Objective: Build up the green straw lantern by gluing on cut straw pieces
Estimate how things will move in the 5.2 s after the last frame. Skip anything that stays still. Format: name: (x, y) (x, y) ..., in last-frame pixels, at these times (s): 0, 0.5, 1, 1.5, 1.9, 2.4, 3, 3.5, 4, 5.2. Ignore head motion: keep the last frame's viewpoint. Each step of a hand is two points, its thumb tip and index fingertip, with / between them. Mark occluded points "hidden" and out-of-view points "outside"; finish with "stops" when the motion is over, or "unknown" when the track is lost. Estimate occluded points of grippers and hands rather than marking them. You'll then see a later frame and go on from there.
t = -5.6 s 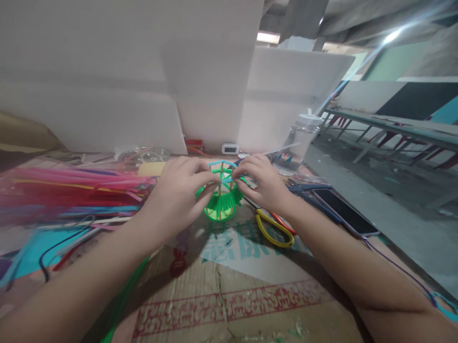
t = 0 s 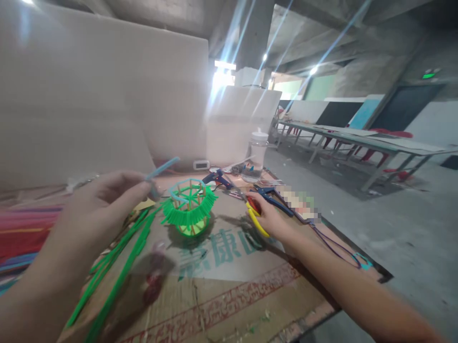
scissors with red and yellow handles: hidden (222, 229) (203, 255) (204, 255) (204, 256) (211, 254) (233, 216) (244, 216) (233, 222) (233, 222)
light blue straw piece: (162, 169) (181, 184) (203, 200) (211, 207) (211, 207) (209, 206) (195, 202) (169, 187) (170, 186) (195, 211)

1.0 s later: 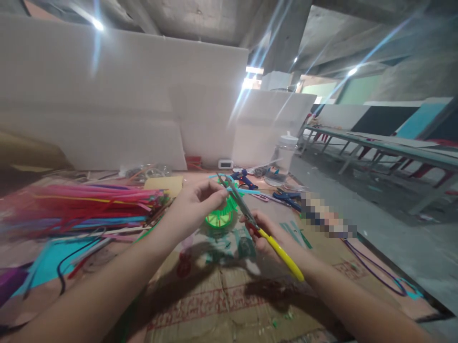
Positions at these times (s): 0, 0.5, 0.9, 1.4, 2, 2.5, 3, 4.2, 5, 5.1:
scissors with red and yellow handles: (258, 228) (259, 228) (258, 229) (260, 231) (268, 209) (269, 215) (265, 216) stops
light blue straw piece: (240, 191) (245, 199) (245, 200) (243, 198) (230, 193) (210, 177) (211, 176) (228, 201) stops
left hand: (231, 192)/(223, 201) (233, 204)/(230, 209) (231, 206)/(230, 211) (234, 203)/(231, 211) (231, 194)/(227, 200) (212, 180)/(205, 185) (214, 179)/(209, 185) (229, 206)/(222, 209) unknown
right hand: (254, 245)/(241, 224) (253, 245)/(242, 224) (254, 247)/(242, 224) (255, 244)/(245, 228) (252, 214)/(255, 207) (263, 218)/(264, 205) (242, 236)/(247, 228) (230, 205)/(224, 206) (238, 206)/(230, 208) (239, 205)/(230, 207)

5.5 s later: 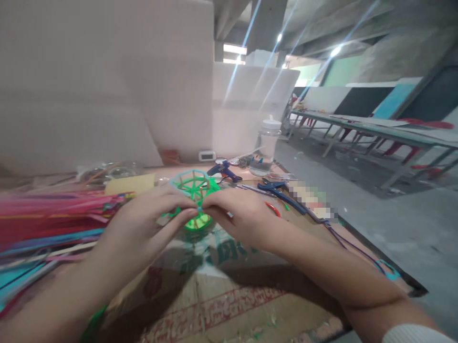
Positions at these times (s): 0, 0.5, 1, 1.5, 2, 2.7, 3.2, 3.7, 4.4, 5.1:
blue hot glue gun: (223, 170) (223, 170) (223, 170) (223, 170) hidden hidden (220, 169) (221, 169) (228, 168) (225, 131)
light blue straw piece: (200, 204) (198, 198) (215, 177) (216, 183) (183, 183) (188, 187) (168, 178) (157, 169) (159, 174) hidden
left hand: (196, 211)/(197, 211) (194, 208)/(192, 185) (193, 201)/(180, 166) (191, 205)/(184, 166) (169, 185)/(179, 183) (179, 191)/(179, 192) (164, 180)/(165, 181) (152, 174)/(152, 177) (155, 179)/(159, 177) (159, 179)/(155, 184)
right hand: (205, 208)/(200, 209) (208, 196)/(209, 199) (217, 178)/(226, 182) (222, 180)/(225, 184) (194, 178)/(195, 185) (200, 176)/(202, 180) (233, 176)/(234, 167) (223, 176)/(226, 176) (221, 181)/(223, 183) (214, 141)/(218, 148)

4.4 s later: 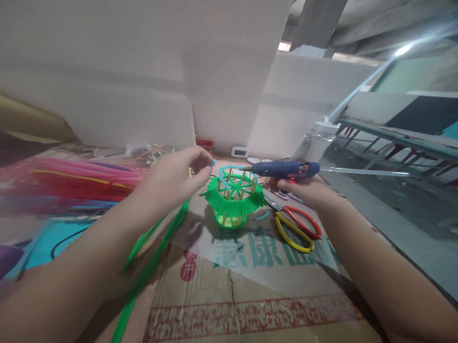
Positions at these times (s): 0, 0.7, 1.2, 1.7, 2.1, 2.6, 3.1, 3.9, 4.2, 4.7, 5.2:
blue hot glue gun: (282, 170) (279, 129) (285, 132) (284, 174) (279, 179) (278, 180) (277, 180) (278, 181) (278, 181) (290, 174) (288, 175)
light blue straw piece: (213, 163) hidden hidden (219, 174) hidden hidden hidden hidden hidden hidden hidden
left hand: (211, 168)/(210, 167) (208, 168)/(200, 173) (207, 168)/(200, 172) (219, 176)/(229, 169) (216, 179)/(225, 180) (219, 181)/(222, 183) stops
right hand: (271, 182)/(269, 184) (268, 138)/(266, 146) (271, 138)/(266, 148) (272, 188)/(274, 194) (268, 192)/(276, 199) (268, 195)/(275, 200) (267, 194)/(275, 199) (268, 194)/(276, 199) (267, 195)/(271, 197) (279, 185)/(285, 194) (278, 188)/(274, 179)

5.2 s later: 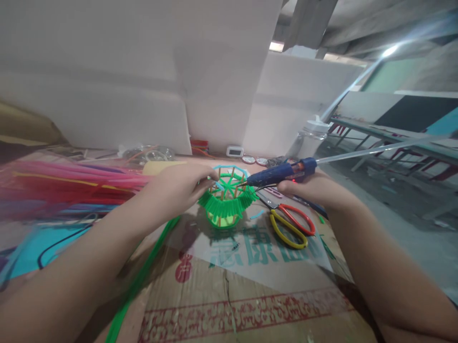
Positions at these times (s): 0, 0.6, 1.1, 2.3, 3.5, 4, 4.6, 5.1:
blue hot glue gun: (281, 173) (281, 173) (280, 175) hidden (256, 167) stops
light blue straw piece: hidden hidden hidden (208, 163) (233, 179) (226, 187) stops
left hand: (212, 181)/(215, 182) (211, 180)/(215, 182) (211, 181)/(215, 182) (201, 165)/(206, 165) (224, 181)/(235, 170) (214, 181)/(217, 179) (216, 182)/(218, 182) (223, 186)/(225, 185)

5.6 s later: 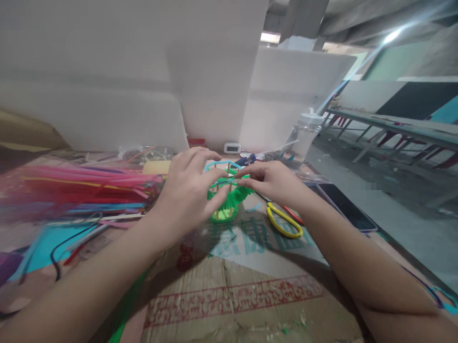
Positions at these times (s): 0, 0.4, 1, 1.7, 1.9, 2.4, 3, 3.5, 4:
light blue straw piece: (227, 181) hidden hidden hidden (225, 181) (219, 182) stops
left hand: (226, 184)/(227, 175) (225, 184)/(226, 178) (224, 182)/(223, 180) (225, 183)/(224, 181) (222, 179)/(225, 167) (213, 179)/(216, 181) (213, 181)/(218, 184) (210, 178)/(217, 177) (209, 178)/(214, 177)
right hand: (237, 181)/(235, 182) (231, 187)/(228, 191) (230, 188)/(228, 192) (229, 188)/(229, 193) (235, 182)/(234, 185) (230, 182)/(222, 184) (229, 182)/(222, 183) (230, 182)/(221, 180) (229, 183)/(220, 184)

